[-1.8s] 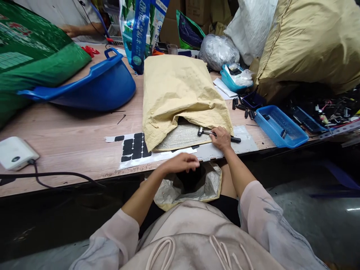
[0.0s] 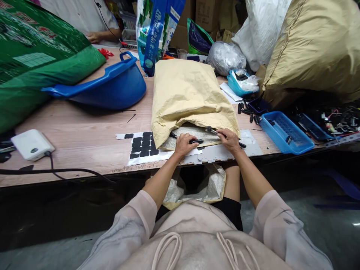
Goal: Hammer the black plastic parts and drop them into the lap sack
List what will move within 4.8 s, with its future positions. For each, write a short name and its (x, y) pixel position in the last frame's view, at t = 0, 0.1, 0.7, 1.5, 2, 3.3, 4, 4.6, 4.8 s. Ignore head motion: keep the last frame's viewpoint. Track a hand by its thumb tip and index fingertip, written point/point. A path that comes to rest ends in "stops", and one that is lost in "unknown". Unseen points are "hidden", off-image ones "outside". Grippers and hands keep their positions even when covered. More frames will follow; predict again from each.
small hammer with black handle: (225, 137) (225, 137) (216, 142) (222, 137) stops
black plastic part: (173, 135) (173, 135) (173, 135) (173, 135) (173, 135) (173, 135) (168, 133) (194, 140) (194, 139)
right hand: (218, 134)/(214, 132) (217, 134)/(213, 132) (209, 140)/(205, 139) (215, 137)/(214, 136) stops

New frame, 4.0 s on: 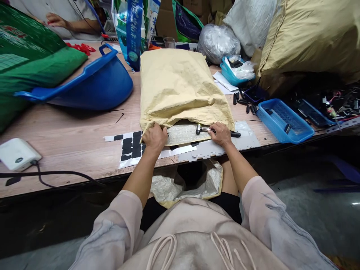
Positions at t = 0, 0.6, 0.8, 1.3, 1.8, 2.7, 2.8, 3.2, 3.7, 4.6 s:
black plastic part: (160, 131) (188, 136) (188, 135) (189, 135) (188, 136) (189, 137) (189, 137) (207, 178) hidden hidden
left hand: (164, 129)/(160, 129) (190, 139)/(191, 136) (191, 138)/(192, 135) (191, 138)/(193, 135) (193, 138)/(193, 136) (193, 140)/(193, 136) (193, 139)/(193, 136) (208, 180)/(210, 177) (203, 178)/(205, 176) (188, 112)/(190, 109)
right hand: (209, 131)/(208, 131) (209, 130)/(209, 131) (209, 130)/(209, 131) (208, 130)/(207, 132) (203, 132)/(202, 134) (209, 131)/(209, 131) stops

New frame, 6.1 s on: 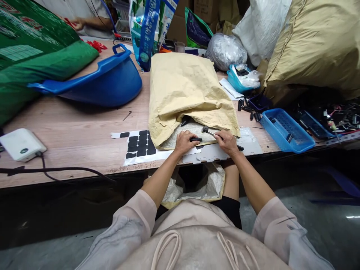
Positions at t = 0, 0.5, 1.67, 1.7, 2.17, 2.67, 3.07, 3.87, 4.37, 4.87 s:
black plastic part: (194, 139) (194, 138) (194, 139) (194, 139) (203, 181) hidden hidden hidden hidden hidden
black plastic part: (184, 122) (184, 122) (184, 122) (184, 122) (184, 122) (184, 122) (185, 123) (191, 136) stops
left hand: (198, 142)/(198, 139) (199, 142)/(198, 139) (198, 142)/(198, 139) (198, 142)/(198, 139) (206, 182)/(207, 179) unknown

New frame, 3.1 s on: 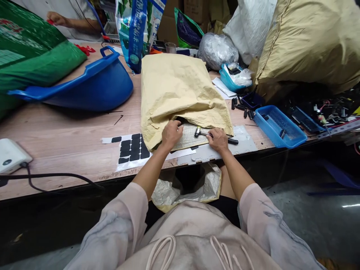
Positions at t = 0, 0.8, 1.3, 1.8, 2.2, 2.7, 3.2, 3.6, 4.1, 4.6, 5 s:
black plastic part: (179, 124) (186, 137) (187, 139) (188, 139) (188, 139) (188, 139) (188, 140) (192, 149) hidden hidden hidden
left hand: (183, 128)/(183, 126) (187, 140)/(187, 137) (189, 141)/(189, 138) (190, 141)/(190, 139) (190, 141)/(190, 139) (190, 142)/(190, 138) (190, 142)/(189, 139) (194, 152)/(195, 151) (196, 181)/(197, 177) (193, 151)/(192, 154) (175, 125)/(175, 120)
right hand: (208, 135)/(208, 135) (208, 134)/(208, 134) (209, 133)/(207, 135) (206, 136)/(204, 137) (202, 136)/(200, 137) (208, 132)/(206, 133) stops

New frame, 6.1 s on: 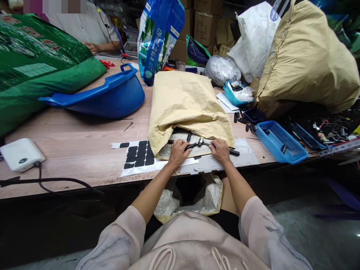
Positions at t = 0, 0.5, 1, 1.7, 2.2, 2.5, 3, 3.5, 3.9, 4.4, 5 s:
black plastic part: (190, 146) (192, 149) (193, 150) (193, 151) (193, 151) (198, 169) hidden hidden hidden hidden hidden
black plastic part: (189, 137) (189, 137) (189, 137) (189, 137) (189, 137) (189, 137) (189, 137) (189, 137) (189, 137) (191, 147) (193, 147)
left hand: (190, 149)/(191, 145) (193, 152)/(193, 149) (193, 152)/(194, 149) (193, 153)/(194, 150) (192, 154)/(193, 151) (197, 172)/(198, 169) (196, 191)/(197, 185) (192, 147)/(192, 148) (188, 140)/(187, 139) (192, 149)/(193, 146) (194, 149)/(194, 146)

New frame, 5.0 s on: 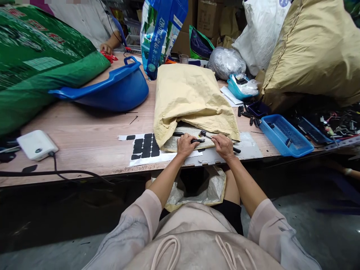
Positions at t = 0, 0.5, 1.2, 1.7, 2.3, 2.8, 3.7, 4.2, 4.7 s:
black plastic part: (196, 140) (196, 141) (197, 141) (207, 177) hidden hidden hidden hidden hidden
black plastic part: (178, 133) (178, 133) (178, 133) (178, 133) (178, 133) (179, 133) (196, 142) stops
left hand: (197, 142)/(197, 140) (198, 142)/(197, 142) (198, 144)/(198, 142) (208, 178)/(208, 176) (203, 183)/(206, 181) (179, 137)/(180, 134) (197, 145)/(198, 142) stops

